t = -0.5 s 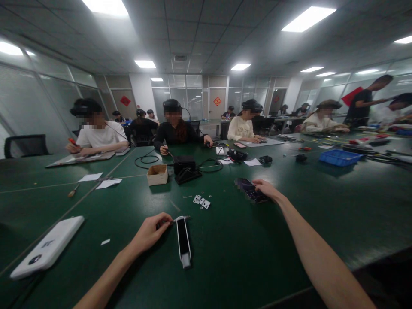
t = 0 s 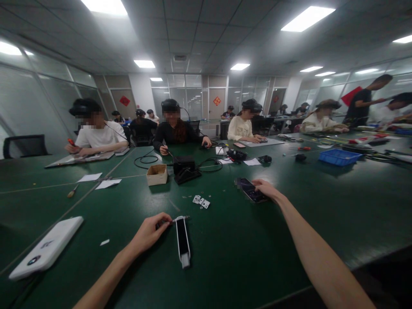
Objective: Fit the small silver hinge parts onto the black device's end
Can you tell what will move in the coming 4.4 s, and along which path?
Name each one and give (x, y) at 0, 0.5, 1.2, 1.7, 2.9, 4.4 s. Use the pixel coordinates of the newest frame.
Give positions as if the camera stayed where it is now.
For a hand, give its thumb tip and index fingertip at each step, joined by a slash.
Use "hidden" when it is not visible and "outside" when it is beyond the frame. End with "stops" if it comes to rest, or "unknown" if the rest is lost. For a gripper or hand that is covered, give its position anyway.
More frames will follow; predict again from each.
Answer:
black device with silver frame: (182, 241) (182, 241) (182, 241) (182, 241) (186, 244) (194, 244)
left hand: (170, 223)/(173, 223) (170, 223)/(173, 223) (170, 223)/(173, 223) (169, 225)/(171, 225) (171, 225)/(174, 226) (174, 231)/(176, 231)
right hand: (254, 190)/(250, 181) (257, 190)/(250, 182) (257, 184)/(256, 175) (191, 220)/(186, 216) (191, 220)/(188, 221) (190, 220)/(187, 224)

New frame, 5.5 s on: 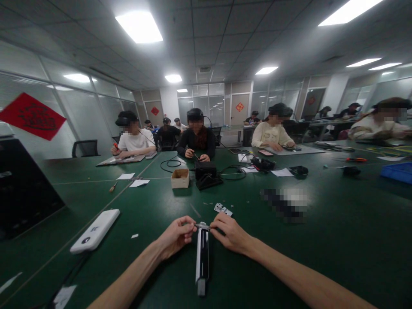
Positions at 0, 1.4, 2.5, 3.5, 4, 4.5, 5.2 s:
black device with silver frame: (203, 257) (215, 262) (225, 257) (206, 254) (205, 252) (205, 251) (210, 249)
small silver hinge part: (227, 212) (227, 212) (227, 212) (227, 212) (227, 212) (228, 212) (210, 222)
left hand: (196, 225)/(193, 225) (196, 237)/(196, 239) (199, 246)/(201, 250) (197, 230)/(198, 231) stops
right hand: (212, 230)/(209, 230) (213, 234)/(210, 238) (213, 232)/(210, 237) (212, 230)/(210, 232) (212, 228)/(210, 229) (224, 214)/(228, 206) (216, 222)/(212, 223)

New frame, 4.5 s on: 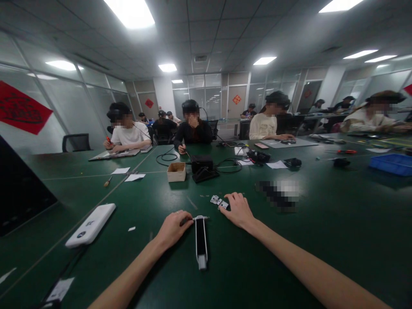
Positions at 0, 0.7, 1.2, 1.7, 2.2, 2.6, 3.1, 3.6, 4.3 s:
small silver hinge part: (223, 204) (206, 213) (204, 233) (187, 220) (190, 223) (191, 226) stops
left hand: (192, 221)/(193, 222) (195, 221)/(196, 221) (201, 224)/(204, 218) (187, 212)/(188, 213) (190, 216)/(191, 218) stops
right hand: (220, 206)/(224, 198) (211, 214)/(208, 215) (209, 228)/(203, 232) (210, 215)/(209, 212) (212, 216)/(210, 218) (210, 218)/(208, 220) (210, 216)/(208, 216) (220, 203)/(216, 199) (220, 205)/(220, 204)

